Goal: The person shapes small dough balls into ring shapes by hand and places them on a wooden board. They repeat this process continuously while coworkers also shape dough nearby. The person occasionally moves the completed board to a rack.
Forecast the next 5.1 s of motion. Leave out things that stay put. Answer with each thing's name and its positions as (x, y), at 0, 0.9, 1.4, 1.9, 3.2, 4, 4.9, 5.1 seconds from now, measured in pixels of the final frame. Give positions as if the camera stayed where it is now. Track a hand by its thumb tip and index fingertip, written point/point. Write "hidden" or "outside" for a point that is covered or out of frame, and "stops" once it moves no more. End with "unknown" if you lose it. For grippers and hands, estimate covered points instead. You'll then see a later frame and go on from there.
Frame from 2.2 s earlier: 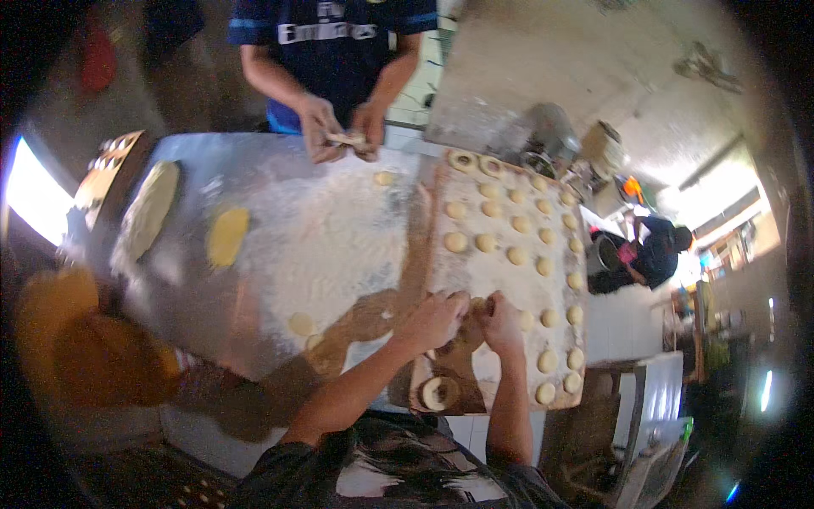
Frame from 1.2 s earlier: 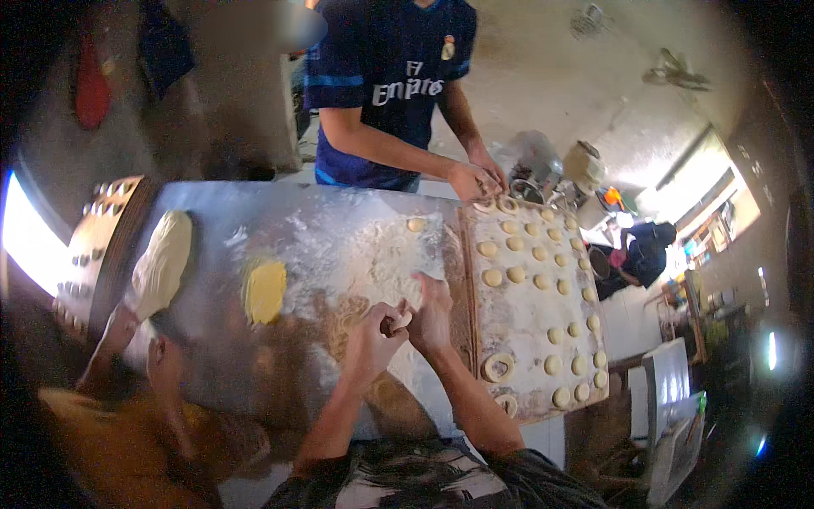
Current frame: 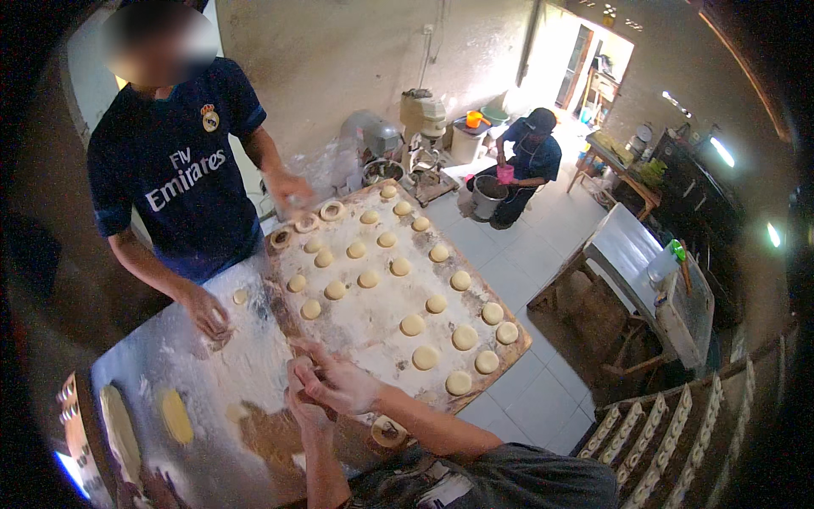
dough piece shaped into a ring: (291, 384) (349, 355) (332, 350) stops
dough piece shaped into a ring: hidden hidden hidden (248, 407) (219, 417) (346, 389) (389, 354) (377, 388)
left hand: (295, 369)/(309, 367) (313, 336)/(313, 336) (335, 350)/(298, 329) (271, 414)/(258, 405) (236, 423)/(215, 410) (340, 379)/(336, 374) (380, 335)/(351, 321) (378, 354)/(350, 328)
right hand: (318, 366)/(301, 348) (339, 319)/(324, 308) (341, 343)/(340, 295) (251, 394)/(245, 383) (240, 417)/(227, 391) (361, 343)/(331, 334) (387, 340)/(401, 303) (399, 354)/(403, 309)

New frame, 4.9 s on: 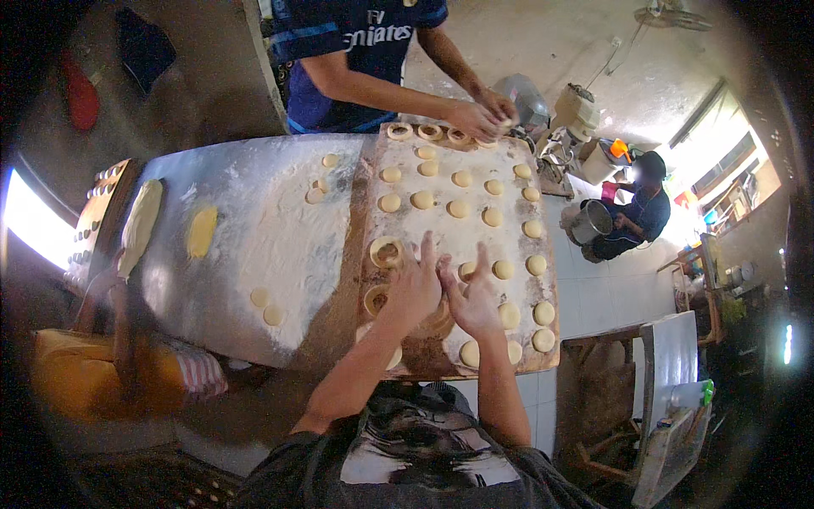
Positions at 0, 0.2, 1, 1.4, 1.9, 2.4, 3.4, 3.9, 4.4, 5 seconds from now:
dough piece shaped into a ring: (440, 282) (428, 306) stops
dough piece shaped into a ring: hidden hidden (481, 305) (299, 257) (279, 260) (268, 264) (392, 325) (452, 338) (428, 347) (426, 347)
small dough ball: hidden hidden hidden hidden hidden hidden (512, 356) (512, 356) (512, 356) (481, 352)
left hand: (442, 264)/(425, 234) (427, 280)/(418, 241) (481, 281)/(481, 263) (277, 263)/(275, 247) (275, 270)/(273, 266) (275, 271)/(269, 256) (363, 292)/(371, 279) (435, 309)/(440, 301) (421, 330)/(407, 280) (475, 358)/(473, 339)
right hand: (446, 270)/(479, 249) (445, 293)/(476, 255) (470, 309)/(486, 301) (309, 258)/(311, 241) (286, 259)/(296, 245) (278, 247)/(291, 216) (392, 297)/(401, 273) (478, 315)/(464, 287) (445, 326)/(471, 293) (528, 335)/(537, 329)

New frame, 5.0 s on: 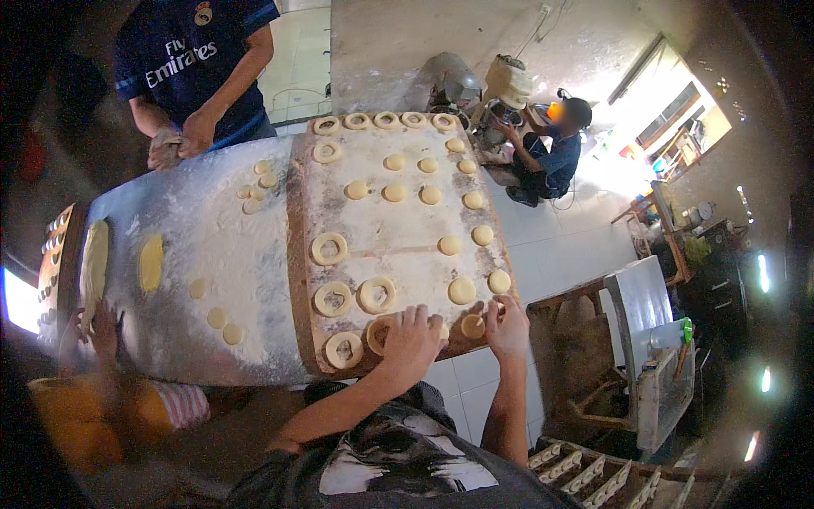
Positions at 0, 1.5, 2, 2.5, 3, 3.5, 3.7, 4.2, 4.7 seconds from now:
dough piece shaped into a ring: (496, 309) (178, 255) (219, 261) (324, 245) (384, 225) (373, 239) (373, 243) (372, 253) (372, 253)
dough piece shaped into a ring: hidden hidden hidden hidden (483, 235) (483, 235) (483, 235) (452, 215) (230, 255)
small dough ball: hidden hidden hidden hidden (450, 246) (450, 246) (441, 245) (419, 243) hidden
left hand: (436, 338)/(430, 320) (206, 265)/(196, 248) (231, 250)/(235, 248) (329, 234)/(330, 230) (381, 219)/(375, 213) (366, 244)/(349, 206) (398, 241)/(387, 212) (418, 250)/(415, 229) (235, 283)/(232, 275)
right hand: (485, 305)/(493, 297) (207, 245)/(210, 212) (254, 217)/(241, 214) (355, 212)/(335, 200) (408, 199)/(384, 195) (376, 239)/(389, 207) (440, 234)/(451, 218) (444, 217)/(452, 206) (241, 254)/(244, 241)

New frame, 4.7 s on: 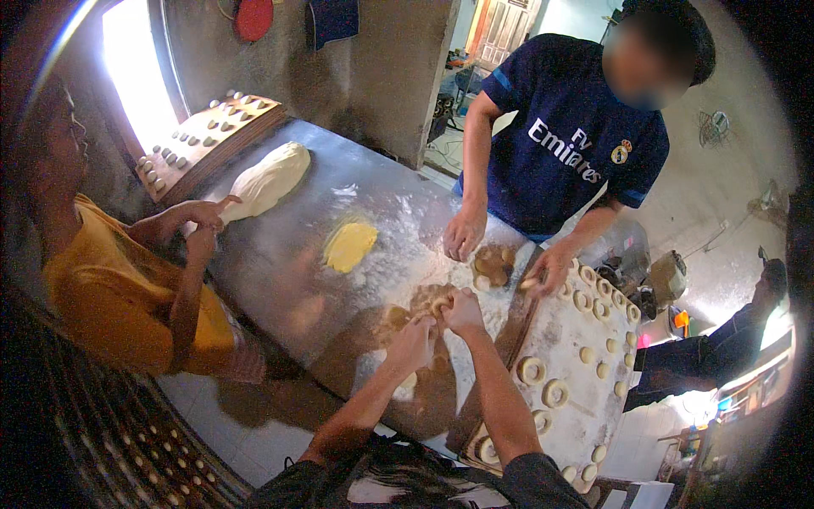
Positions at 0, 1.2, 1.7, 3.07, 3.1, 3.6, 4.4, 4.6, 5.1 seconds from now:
dough piece shaped into a ring: (440, 307) (470, 325) (584, 416) (563, 431) stops
dough piece shaped into a ring: hidden (593, 469) (593, 469) (583, 471) (582, 470) (589, 465) (442, 307) stops
small dough ball: hidden (569, 472) (569, 472) (570, 474) (570, 472) (557, 430) hidden hidden hidden
left hand: (430, 333)/(431, 324) (464, 316)/(464, 318) (565, 381)/(560, 383) (563, 470)/(568, 455) (562, 475)/(567, 462) (550, 433)/(552, 427) (439, 311)/(437, 302) (445, 306)/(444, 299) (433, 309)/(438, 290)
right hand: (441, 308)/(449, 299) (503, 321)/(485, 302) (600, 399)/(592, 379) (584, 473)/(590, 475) (584, 473)/(589, 475) (589, 463)/(597, 462) (450, 309)/(453, 301) (450, 308)/(458, 293) (445, 317)/(450, 295)

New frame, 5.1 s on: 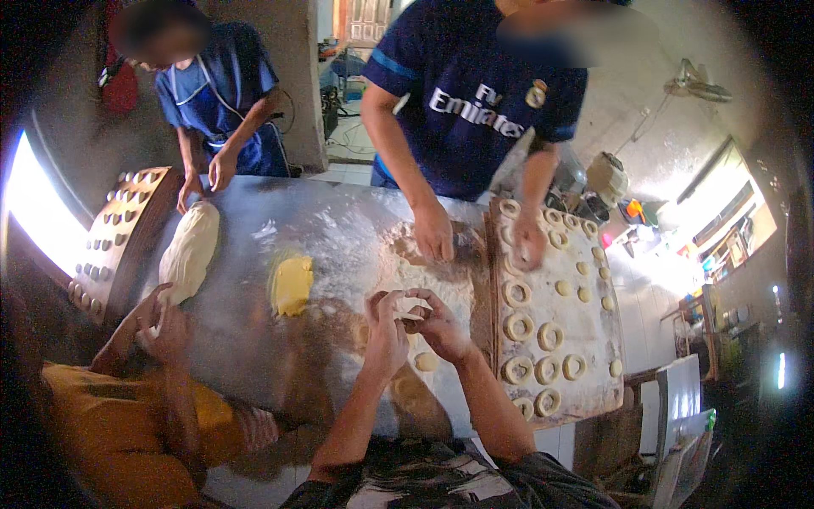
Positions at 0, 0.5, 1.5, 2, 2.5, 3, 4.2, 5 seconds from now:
dough piece shaped into a ring: (410, 307) (485, 346) (584, 363) (573, 365) stops
dough piece shaped into a ring: (616, 368) (616, 368) (616, 368) (616, 368) (584, 345) (412, 313) (532, 357) (615, 386)
left hand: (401, 315)/(397, 295) (479, 337)/(474, 331) (582, 361)/(574, 342) (559, 396)/(569, 356) (554, 386)/(556, 352) (404, 344)/(391, 325) (506, 334)/(507, 333) (625, 379)/(617, 372)
right hand: (416, 317)/(410, 292) (502, 325)/(477, 307) (592, 365)/(596, 353) (587, 378)/(601, 361) (578, 346)/(584, 333) (418, 312)/(422, 301) (562, 330)/(523, 300) (631, 377)/(624, 361)

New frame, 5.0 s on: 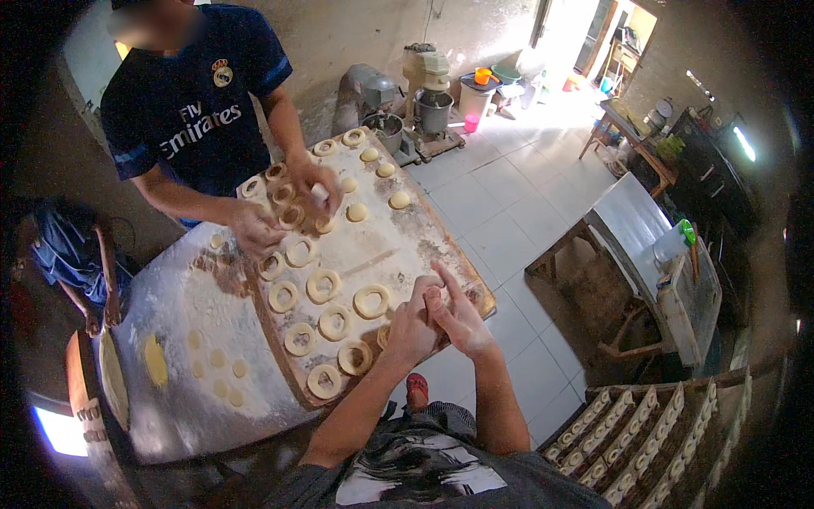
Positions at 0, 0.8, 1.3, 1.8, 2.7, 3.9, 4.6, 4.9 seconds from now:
dough piece shaped into a ring: (432, 303) (393, 315) (421, 325) stops
dough piece shaped into a ring: hidden (238, 366) (235, 374) (217, 360) (331, 316) (470, 293) stops
small dough ball: hidden hidden hidden hidden hidden hidden (257, 358) (230, 349)
left hand: (438, 287)/(432, 281) (370, 319)/(354, 290) (247, 378)/(238, 373) (220, 363)/(207, 348) (323, 306)/(325, 305) (470, 266)/(451, 240) (257, 362)/(253, 355) (238, 386)/(233, 383)
right hand: (450, 280)/(448, 257) (378, 313)/(384, 281) (250, 365)/(250, 354) (225, 345)/(219, 315) (340, 302)/(336, 276) (486, 274)/(527, 255) (262, 359)/(263, 352) (230, 349)/(230, 338)

